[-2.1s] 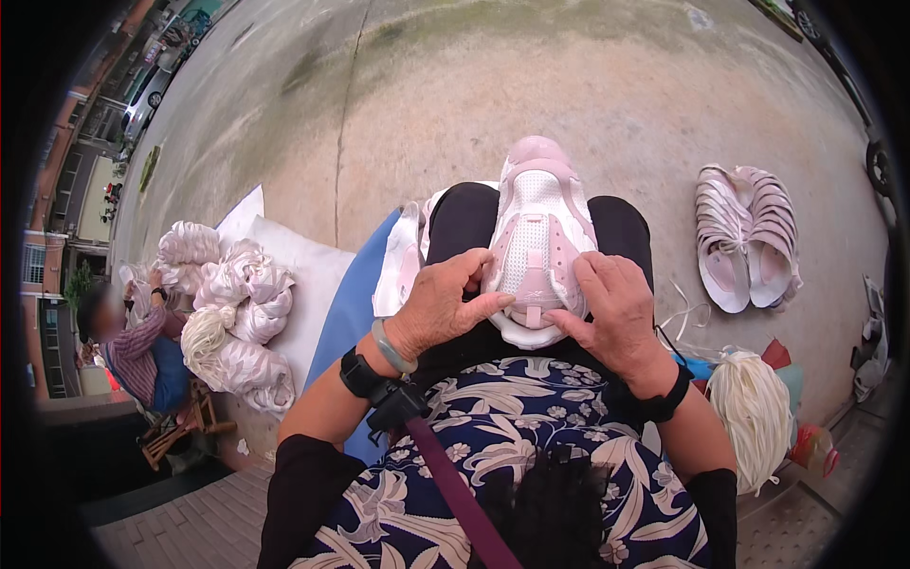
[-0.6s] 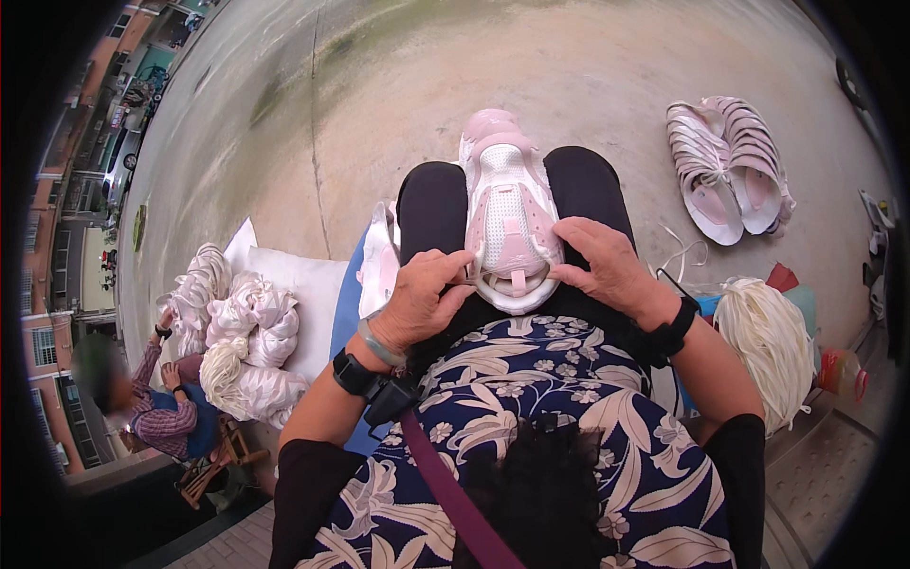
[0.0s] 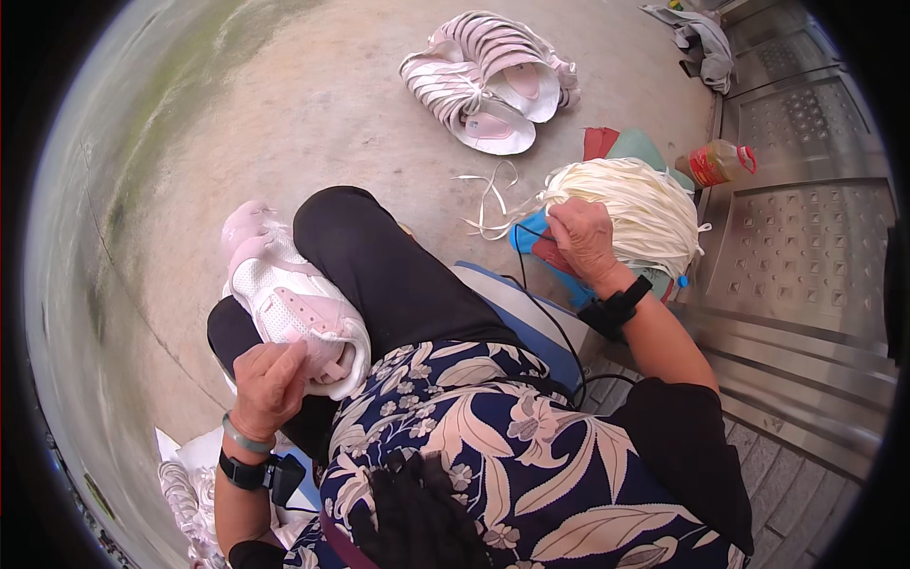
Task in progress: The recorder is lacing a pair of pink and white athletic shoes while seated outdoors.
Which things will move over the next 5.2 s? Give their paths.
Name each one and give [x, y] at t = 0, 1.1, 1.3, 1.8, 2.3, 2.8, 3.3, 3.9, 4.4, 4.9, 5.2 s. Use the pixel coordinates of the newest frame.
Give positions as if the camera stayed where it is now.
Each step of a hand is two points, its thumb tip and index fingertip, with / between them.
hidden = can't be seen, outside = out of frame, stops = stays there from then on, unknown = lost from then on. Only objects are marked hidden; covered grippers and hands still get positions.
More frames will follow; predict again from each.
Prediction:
flat white shoelace: [552, 211] [503, 192] [391, 234] [301, 294] [333, 248] [275, 287] [291, 276] [307, 293] [287, 292] stops
left hand: [300, 356]/[305, 346] [235, 330]/[236, 308] [223, 349]/[239, 248] [295, 333]/[281, 251] [285, 324]/[293, 331] [253, 331]/[260, 331] [262, 330]/[267, 335] [297, 321]/[296, 323] [278, 308]/[262, 307] stops
right hand: [551, 221]/[552, 218] [433, 200]/[440, 199] [260, 373]/[265, 362] [333, 273]/[336, 273] [400, 163]/[410, 166] [372, 166]/[365, 149] [331, 214]/[341, 216] [310, 254]/[296, 244] [301, 284]/[294, 281] [296, 286]/[293, 280] [293, 284]/[294, 280]

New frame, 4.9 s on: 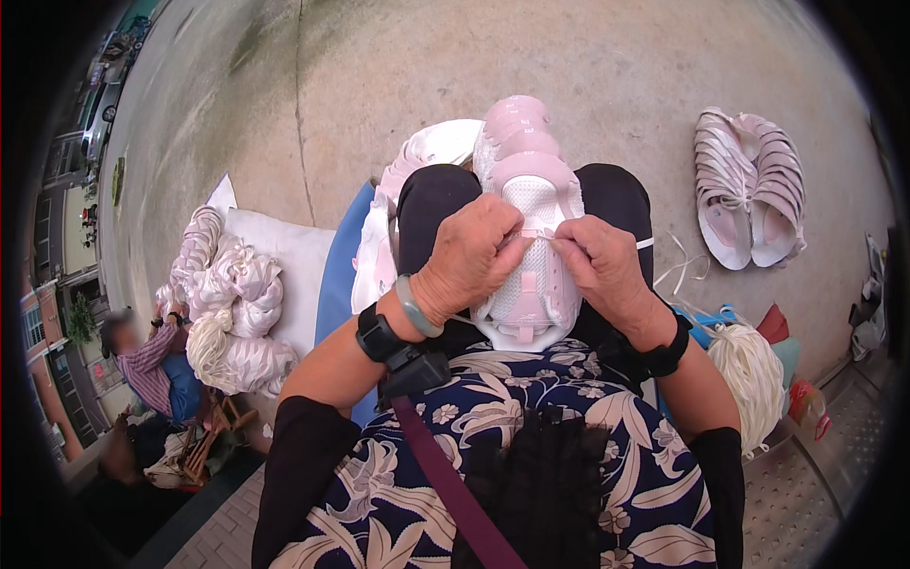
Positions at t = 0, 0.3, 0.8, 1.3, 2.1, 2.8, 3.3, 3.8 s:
flat white shoelace: [543, 236] [540, 234] [538, 231] [528, 235] [526, 236] [528, 233] [447, 213] [455, 216]
left hand: [524, 238]/[514, 227] [524, 237]/[513, 224] [521, 235]/[514, 225] [513, 251]/[504, 230] [508, 241]/[508, 225] [501, 220]/[495, 221] [268, 224]/[270, 231] [373, 222]/[370, 210]
right hand: [560, 244]/[561, 237] [558, 240]/[561, 237] [552, 237]/[554, 231] [542, 237]/[544, 233] [540, 236]/[545, 231] [545, 244]/[556, 234] [547, 329]/[572, 239] [565, 306]/[580, 218]

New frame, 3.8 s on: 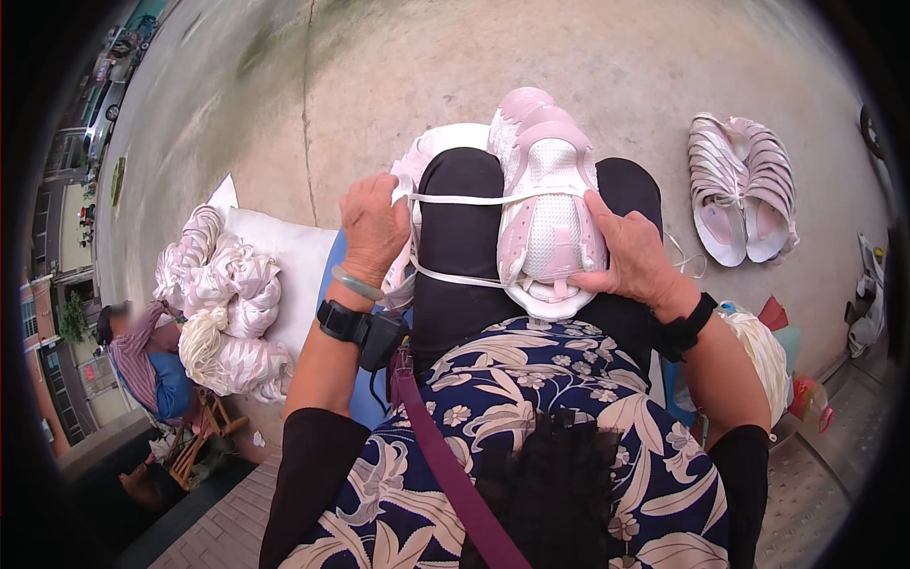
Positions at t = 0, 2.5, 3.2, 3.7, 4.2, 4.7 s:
flat white shoelace: [469, 199] [585, 110] [554, 195] stops
left hand: [389, 201]/[387, 190] [75, 229]/[80, 229] [512, 223]/[504, 230] [519, 214]/[515, 209] [510, 191]/[507, 204] [511, 191]/[516, 194]
right hand: [578, 281]/[590, 197] [883, 259]/[883, 249] [601, 206]/[597, 211] [589, 194]/[588, 197] [579, 202]/[581, 197] [580, 211]/[586, 202]

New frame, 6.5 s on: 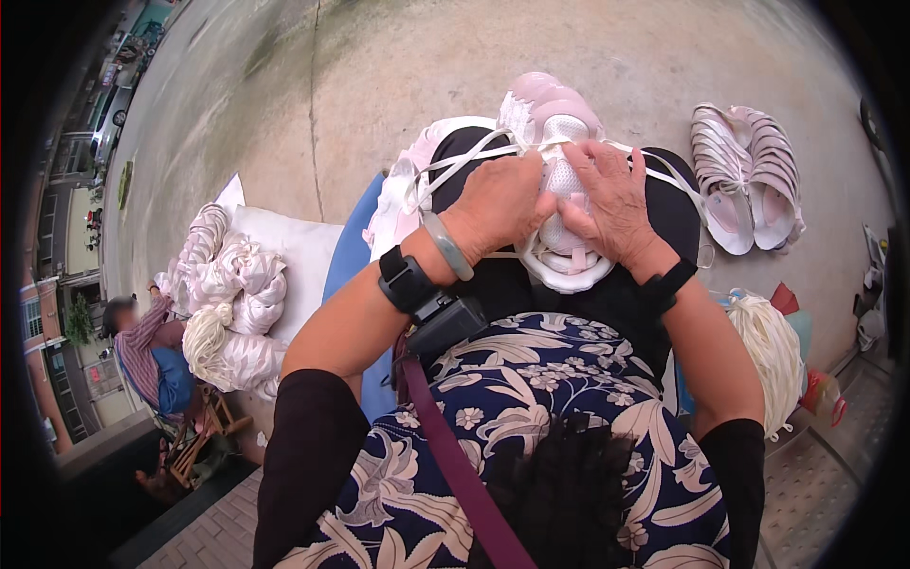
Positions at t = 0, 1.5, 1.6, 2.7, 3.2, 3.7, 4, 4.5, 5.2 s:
flat white shoelace: [547, 148] [544, 150] [545, 150] [543, 180] [559, 184] [549, 178] [539, 182] [553, 193] [596, 142]
left hand: [547, 198]/[530, 176] [530, 188]/[525, 174] [528, 187]/[525, 175] [524, 186]/[521, 176] [518, 188]/[510, 174] [510, 141]/[518, 132] [491, 139]/[497, 130] [517, 165]/[520, 152] [546, 186]/[534, 115]
right hand: [562, 209]/[568, 153] [546, 185]/[557, 148] [546, 186]/[555, 150] [587, 228]/[598, 238] [707, 309]/[715, 317] [596, 225]/[598, 209] [605, 272]/[613, 270] [654, 297]/[659, 287] [568, 201]/[571, 152]

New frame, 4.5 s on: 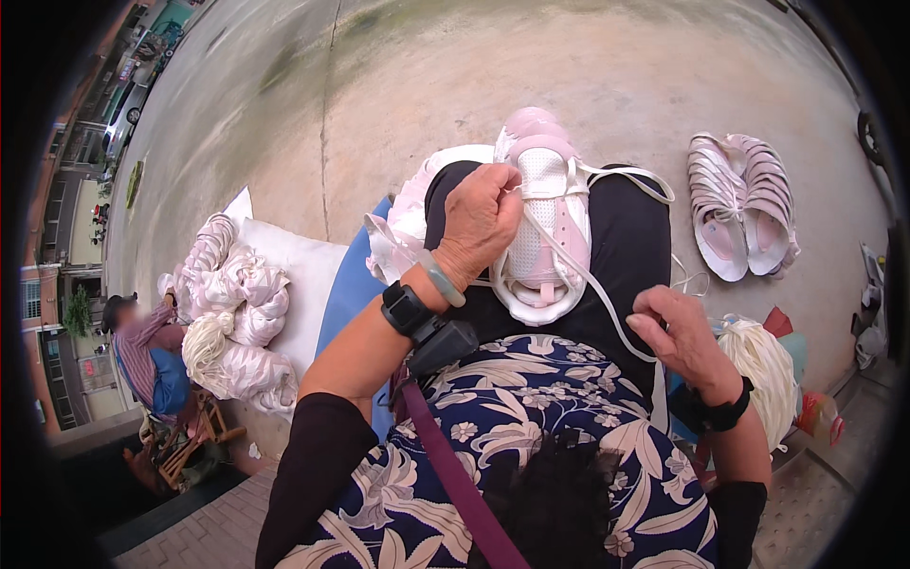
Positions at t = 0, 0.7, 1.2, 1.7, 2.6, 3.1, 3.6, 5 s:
pink and white athletic shoe upper: [542, 230] [536, 230] [508, 225] [539, 232] [546, 232] stops
flat white shoelace: [543, 220] [585, 172] [569, 166] [584, 176] [579, 190] [577, 185] [537, 213] [542, 235]
left hand: [510, 194]/[513, 182] [537, 214]/[528, 146] [515, 214]/[524, 148] [557, 210]/[547, 138] [564, 216]/[555, 215] [565, 211]/[562, 207] [412, 248]/[400, 263] [476, 318]/[473, 318]
right hand: [638, 320]/[643, 310] [557, 229]/[562, 181] [524, 219]/[544, 197] [568, 219]/[575, 212] [578, 213]/[580, 208] [584, 207]/[578, 210] [568, 230]/[591, 183] [579, 184]/[571, 191]

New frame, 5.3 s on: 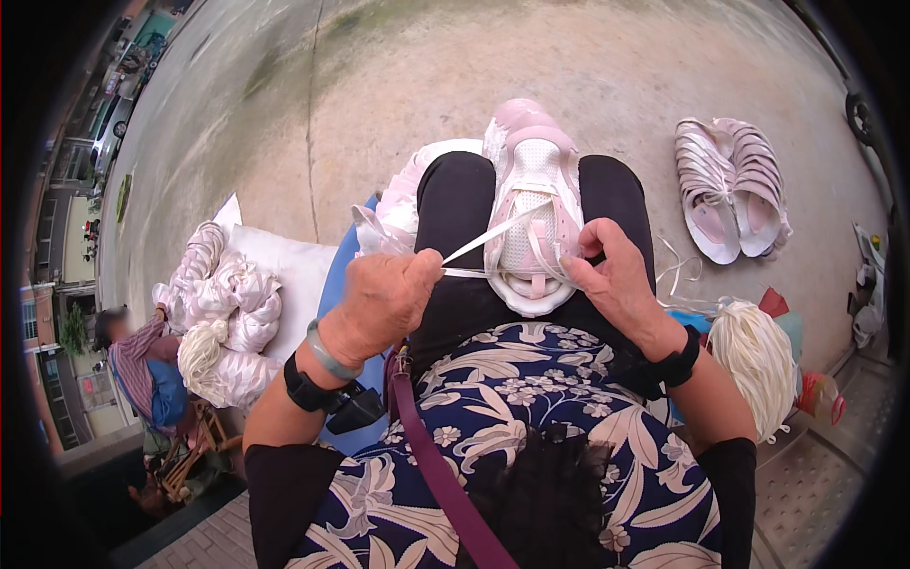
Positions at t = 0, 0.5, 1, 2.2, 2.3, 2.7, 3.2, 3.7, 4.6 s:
flat white shoelace: [526, 212] [546, 226] [541, 205] [549, 200] [544, 196] [522, 197] [517, 199] [517, 186] [505, 171]
left hand: [437, 280]/[431, 279] [478, 352]/[506, 300] [314, 253]/[314, 248] [199, 270]/[195, 269] [210, 257]/[205, 257] [324, 160]/[323, 150] [501, 177]/[494, 156] [514, 182]/[516, 151] [520, 185]/[512, 112]
right hand: [568, 262]/[584, 241] [584, 275]/[595, 254] [718, 265]/[711, 259] [835, 328]/[835, 333] [817, 321]/[817, 327] [689, 242]/[688, 249] [549, 216]/[539, 210] [527, 183]/[515, 190] [518, 175]/[516, 181]

